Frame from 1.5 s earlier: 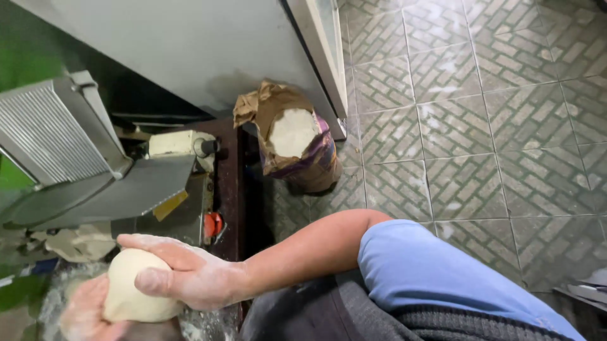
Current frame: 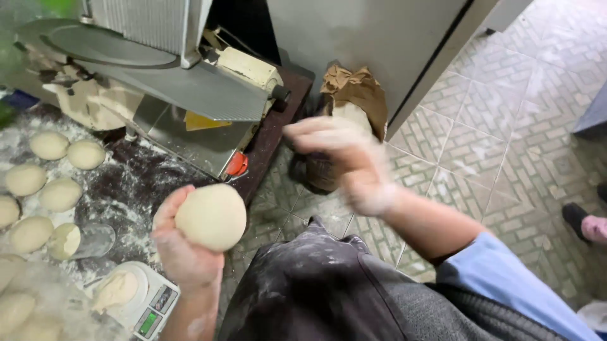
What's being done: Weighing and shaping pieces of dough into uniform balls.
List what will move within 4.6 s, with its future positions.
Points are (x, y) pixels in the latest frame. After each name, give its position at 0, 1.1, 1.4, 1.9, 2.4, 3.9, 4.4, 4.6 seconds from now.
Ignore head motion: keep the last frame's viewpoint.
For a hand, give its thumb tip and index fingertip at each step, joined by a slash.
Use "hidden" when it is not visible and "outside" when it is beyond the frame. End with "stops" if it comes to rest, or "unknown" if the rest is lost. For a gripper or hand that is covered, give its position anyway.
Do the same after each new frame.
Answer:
smooth round dough ball: (211, 217) outside outside outside (1, 326) hidden hidden hidden
pale lump of dough: (116, 289) (116, 289) (116, 289) (116, 289) (116, 289) (116, 289) (73, 312) (44, 261)
left hand: (161, 233)/(197, 197) (133, 313)/(160, 255) (108, 304)/(123, 261) (89, 313)/(106, 281) (76, 307)/(86, 287) (96, 334)/(94, 334) (176, 300)/(156, 294) (168, 273)/(165, 269)
right hand: (303, 193)/(265, 155) (192, 259)/(178, 254) (124, 269)/(127, 257) (116, 254)/(124, 273) (73, 272)/(87, 261) (161, 241)/(162, 214) (234, 239)/(233, 231) (345, 245)/(360, 238)

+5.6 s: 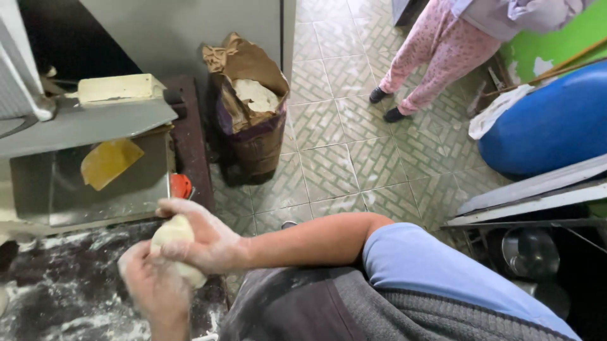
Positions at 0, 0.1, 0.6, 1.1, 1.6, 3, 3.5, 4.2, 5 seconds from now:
pale lump of dough: (178, 248) (173, 234) (121, 285) (129, 333) (150, 328) outside outside outside outside
left hand: (145, 260)/(140, 241) (154, 257)/(150, 231) (93, 323)/(104, 270) outside/(105, 310) outside/(143, 320) outside outside outside outside
right hand: (162, 250)/(158, 208) (167, 218)/(158, 197) (121, 308)/(96, 238) (131, 300)/(100, 269) (138, 274)/(119, 286) outside outside outside outside

